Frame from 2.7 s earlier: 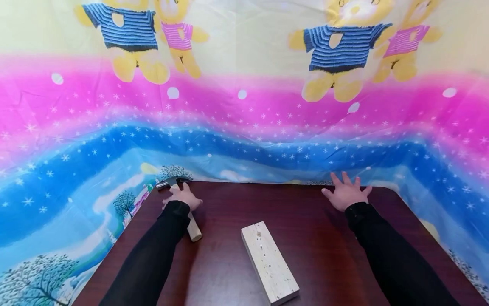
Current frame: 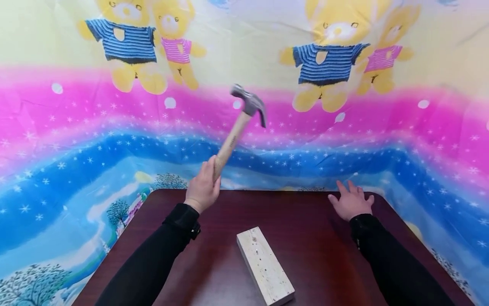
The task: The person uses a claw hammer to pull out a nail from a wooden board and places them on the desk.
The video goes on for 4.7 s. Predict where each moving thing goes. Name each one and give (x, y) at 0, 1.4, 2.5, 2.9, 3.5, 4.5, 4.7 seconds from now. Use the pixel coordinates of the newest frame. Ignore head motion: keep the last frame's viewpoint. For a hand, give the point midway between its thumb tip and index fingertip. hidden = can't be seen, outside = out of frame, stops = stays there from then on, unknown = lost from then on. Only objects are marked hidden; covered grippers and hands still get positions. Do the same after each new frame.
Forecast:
claw hammer with wooden handle: (233, 139) (278, 179) (306, 197) (313, 195) (308, 176) (306, 180) (300, 182)
left hand: (219, 167) (256, 191) (275, 202) (264, 206) (247, 241) (249, 268) (249, 267)
right hand: (334, 187) (270, 170) (287, 209) (294, 205) (301, 185) (296, 193) (290, 195)

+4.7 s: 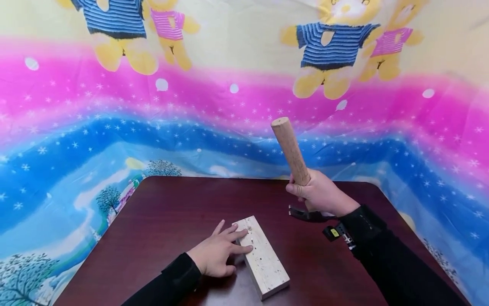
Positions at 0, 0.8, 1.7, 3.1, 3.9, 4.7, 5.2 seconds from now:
claw hammer with wooden handle: (300, 173) (261, 205) (238, 200) (247, 206) (247, 206) (247, 204) (250, 202)
right hand: (289, 187) (256, 217) (231, 208) (222, 184) (216, 164) (217, 164) (226, 161)

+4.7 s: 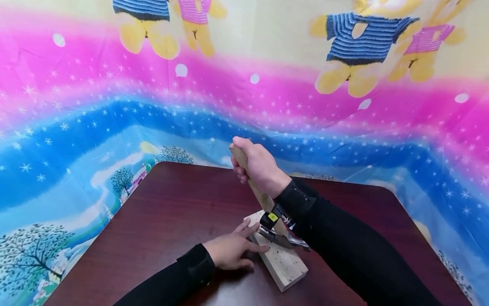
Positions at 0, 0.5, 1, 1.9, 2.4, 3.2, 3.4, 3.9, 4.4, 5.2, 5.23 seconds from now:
claw hammer with wooden handle: (264, 198) (267, 197) (275, 201) (290, 207) (309, 213) (373, 195) (378, 186) (387, 186) (378, 189) (368, 195) (368, 195)
thin metal nail: hidden hidden hidden hidden hidden (283, 212) (283, 203) (283, 211) (279, 221) (283, 223) (284, 223)
left hand: (262, 259) (261, 258) (261, 258) (261, 258) (261, 259) (261, 257) (261, 254) (268, 227) (275, 207) (283, 226) (283, 227)
right hand: (236, 154) (246, 153) (260, 155) (288, 163) (329, 171) (474, 146) (486, 133) outside (473, 142) (457, 146) (457, 146)

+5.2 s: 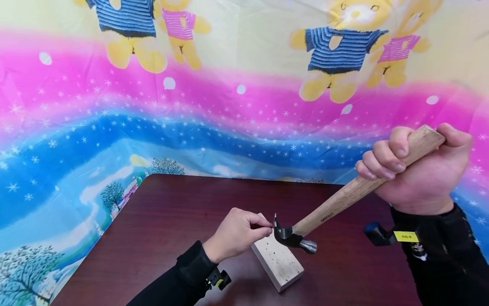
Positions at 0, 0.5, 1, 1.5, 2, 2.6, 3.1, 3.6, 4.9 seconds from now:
claw hammer with wooden handle: (348, 196) (337, 202) (340, 203) (343, 205) (345, 205) (348, 208) (327, 202) (310, 204) (272, 211)
thin metal nail: (272, 227) (263, 216) (196, 224) hidden hidden (150, 280) stops
left hand: (273, 231) (264, 222) (197, 229) (142, 271) unknown
right hand: (420, 146) (401, 153) (398, 156) (399, 159) (400, 162) (403, 164) (368, 159) (343, 159) (305, 151)

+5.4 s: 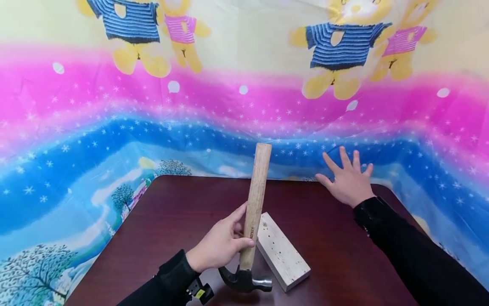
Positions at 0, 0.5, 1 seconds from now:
claw hammer with wooden handle: (254, 218) (228, 235) (222, 246)
left hand: (252, 222) (229, 235) (224, 249)
right hand: (322, 165) (342, 177) (349, 181)

